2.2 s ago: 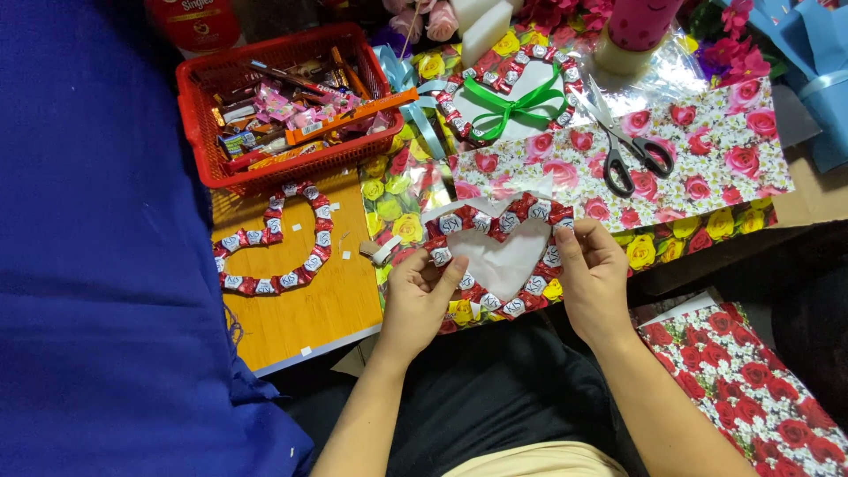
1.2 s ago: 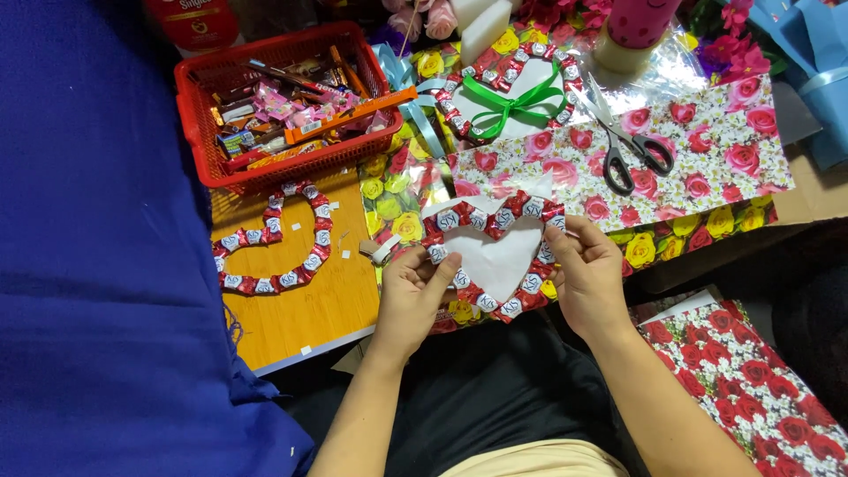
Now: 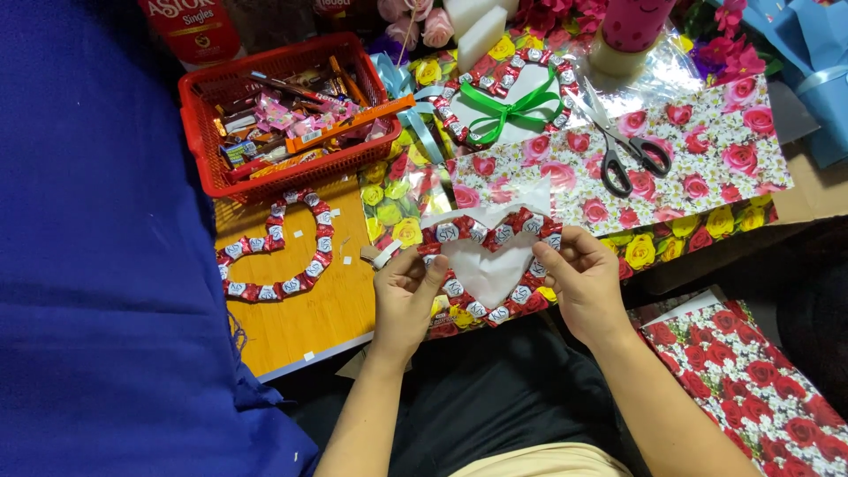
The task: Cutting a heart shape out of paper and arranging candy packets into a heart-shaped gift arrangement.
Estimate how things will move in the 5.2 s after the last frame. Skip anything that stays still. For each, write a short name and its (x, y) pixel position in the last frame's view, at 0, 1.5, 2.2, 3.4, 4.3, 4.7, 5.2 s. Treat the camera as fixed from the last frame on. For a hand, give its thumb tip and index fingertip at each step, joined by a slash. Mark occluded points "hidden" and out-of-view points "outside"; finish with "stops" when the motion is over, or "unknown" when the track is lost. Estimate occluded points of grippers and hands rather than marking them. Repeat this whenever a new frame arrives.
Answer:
heart frame of red candy packets: (490, 262) (477, 269) (467, 264) (449, 288) (475, 263) (468, 254) (460, 258)
white paper heart: (489, 269) (476, 274) (466, 271) (441, 293) (473, 265) (467, 252) (461, 254)
left hand: (438, 263)/(442, 260) (436, 255)/(446, 233) (428, 244)/(452, 229) (405, 251)/(436, 253) (412, 276)/(438, 252) (479, 277)/(472, 257) (445, 261)/(454, 281)
right hand: (540, 250)/(547, 242) (535, 241)/(526, 240) (521, 244)/(511, 243) (505, 290)/(497, 281) (516, 268)/(521, 267) (502, 264)/(500, 270) (491, 273)/(485, 273)

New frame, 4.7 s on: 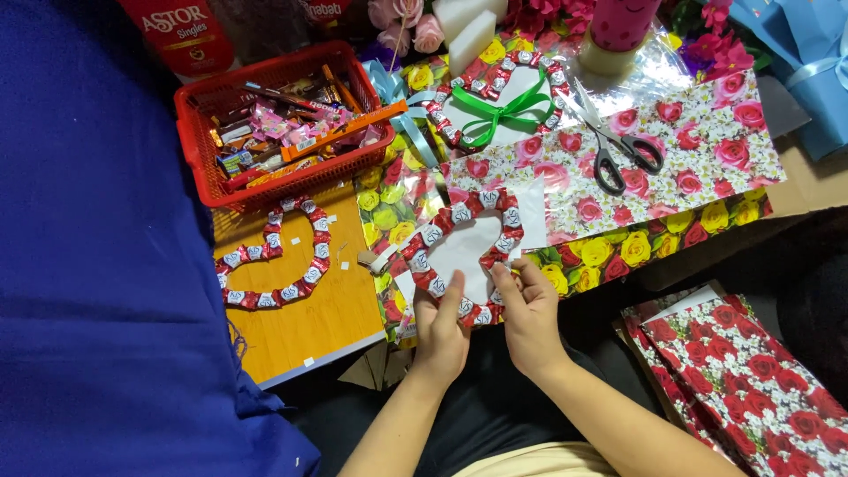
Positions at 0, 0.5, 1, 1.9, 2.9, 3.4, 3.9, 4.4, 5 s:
heart frame of red candy packets: (464, 256) (455, 260) (451, 265) (375, 248) (384, 257) (448, 287) (447, 287) (447, 287) (415, 265)
white paper heart: (462, 253) (456, 256) (454, 262) (372, 249) (382, 257) (442, 282) (444, 282) (443, 282) (411, 262)
black-handled scissors: (606, 136) (606, 136) (606, 136) (604, 139) (543, 272) (563, 215) (560, 215) (560, 217) (592, 178)
left hand: (474, 277)/(467, 258) (440, 263)/(450, 282) (423, 274)/(439, 246) (332, 251)/(359, 227) (334, 259)/(358, 234) (401, 262)/(425, 242) (409, 265)/(430, 245) (406, 263)/(430, 244) (374, 253)/(397, 232)
right hand: (498, 265)/(496, 270) (487, 274)/(481, 274) (485, 282)/(478, 273) (621, 184)/(638, 149) (565, 324)/(530, 270) (533, 250)/(530, 218) (516, 261)/(526, 224) (516, 261)/(526, 227) (565, 225)/(597, 185)

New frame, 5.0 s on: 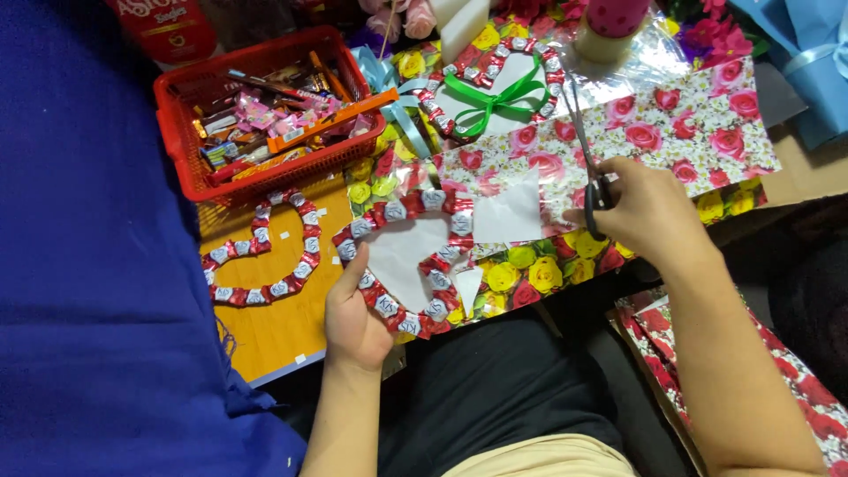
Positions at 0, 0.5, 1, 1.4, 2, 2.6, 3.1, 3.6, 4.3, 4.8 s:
heart frame of red candy packets: (408, 260) (397, 250) (403, 249) (422, 237) (466, 266) (538, 316) (569, 194) (531, 192) stops
white paper heart: (404, 257) (392, 249) (399, 250) (412, 241) (460, 273) (437, 249) (420, 252) (430, 253) (441, 268) (444, 265)
black-handled scissors: (590, 170) (591, 160) (593, 161) (593, 161) (593, 161) (593, 161) (593, 161) (593, 161) (593, 161) (562, 145)
left hand: (366, 248)/(389, 226) (356, 249)/(378, 227) (360, 244)/(386, 221) (346, 252)/(374, 217) (389, 240)/(444, 218) (374, 239)/(405, 215) (360, 243)/(394, 215) (376, 244)/(406, 218) (376, 260)/(366, 242) (385, 259)/(383, 253)
right hand: (562, 217)/(594, 176) (609, 197)/(618, 155) (467, 275)/(462, 247) (468, 274)/(473, 234) (512, 245)/(500, 217) (552, 310)/(585, 276) (594, 170)/(592, 142) (500, 242)/(496, 201) (486, 238)/(476, 212) (568, 188)/(558, 153)

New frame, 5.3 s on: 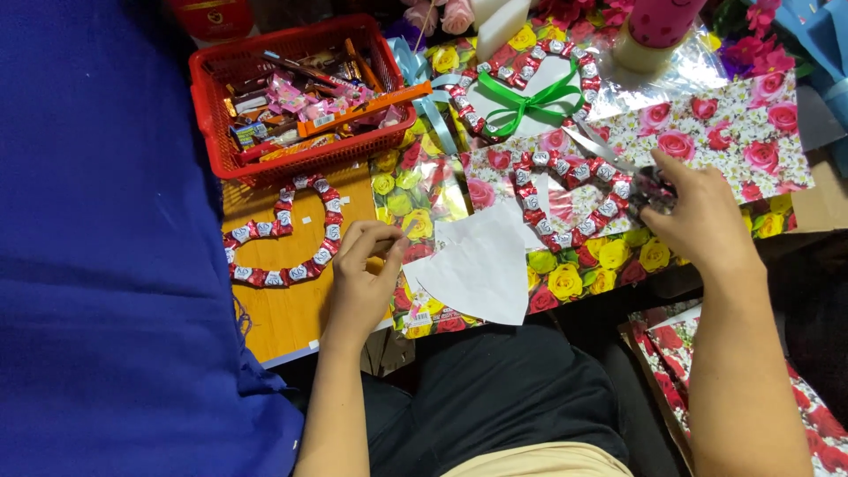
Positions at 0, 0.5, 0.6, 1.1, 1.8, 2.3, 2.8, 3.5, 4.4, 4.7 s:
black-handled scissors: (629, 172) (628, 223) (565, 260) (499, 308) (493, 306) (492, 289) (579, 175) stops
small strip of white tape: (407, 233) (424, 249) (432, 249) (461, 279) (457, 277) (429, 270) (393, 233) (390, 230) (386, 230) (382, 232)
left hand: (403, 244)/(404, 237) (420, 252)/(416, 255) (429, 263)/(429, 264) (453, 291)/(451, 291) (454, 288)/(450, 284) (437, 273)/(436, 272) (389, 245)/(392, 227) (393, 241)/(387, 227) (396, 240)/(377, 233) (391, 237)/(381, 236)
right hand: (650, 211)/(655, 150) (607, 229)/(619, 177) (551, 289)/(558, 240) (507, 363)/(478, 296) (497, 350)/(475, 298) (493, 329)/(487, 275) (589, 212)/(611, 152) (444, 258)/(429, 252) stops

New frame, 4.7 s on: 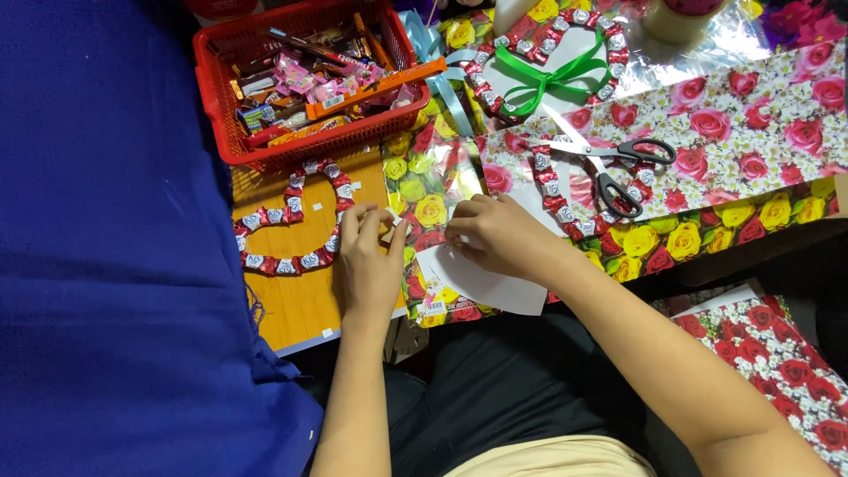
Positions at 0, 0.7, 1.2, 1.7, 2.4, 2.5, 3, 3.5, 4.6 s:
white paper heart: (490, 270) (495, 259) (500, 255) (491, 254) (496, 238) (495, 244) (507, 249) (511, 249) (508, 241)
left hand: (405, 224)/(394, 223) (479, 274)/(448, 239) (482, 259)/(470, 236) (456, 244)/(468, 219) (450, 234)/(470, 210) (457, 248)/(473, 220) (464, 257)/(480, 222) (463, 258)/(484, 232) (481, 270)/(491, 233)
right hand: (462, 247)/(450, 240) (548, 235)/(534, 222) (552, 261)/(544, 243) (543, 250)/(537, 232) (551, 260)/(541, 249) (544, 263)/(541, 252) (526, 248)/(607, 218) (519, 251)/(593, 227) (511, 243)/(566, 232)

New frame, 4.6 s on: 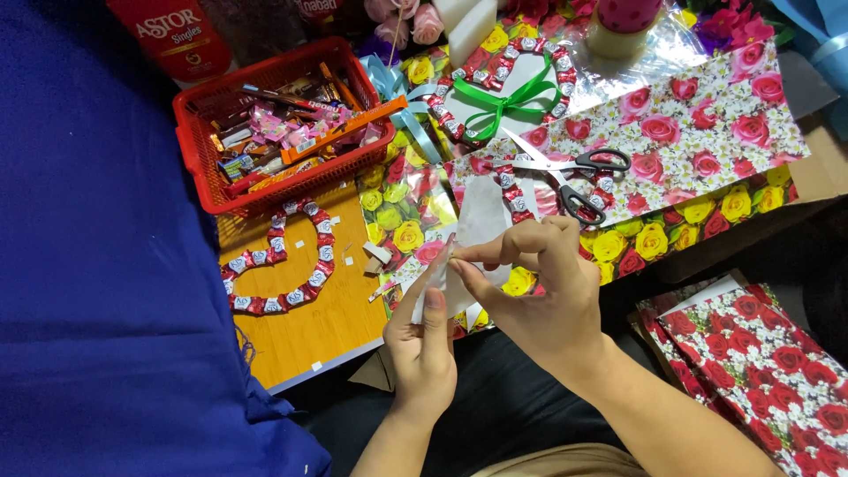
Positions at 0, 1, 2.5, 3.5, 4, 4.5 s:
white paper heart: (461, 265) (478, 276) (470, 269) stops
black-handled scissors: (563, 170) (563, 170) (563, 170) (563, 170) (562, 167) (588, 238)
small strip of white tape: (378, 253) (378, 253) (386, 251) (425, 265) (406, 254) (414, 268)
left hand: (437, 294)/(447, 258) (432, 264)/(419, 251) (396, 259)/(379, 232) (442, 274)/(439, 249) (409, 262)/(401, 261) (410, 279)/(409, 277)
right hand: (460, 267)/(502, 254) (506, 249)/(517, 190) (487, 255)/(481, 232) (536, 218)/(538, 187) (592, 198)/(588, 141) (572, 258)/(569, 188)

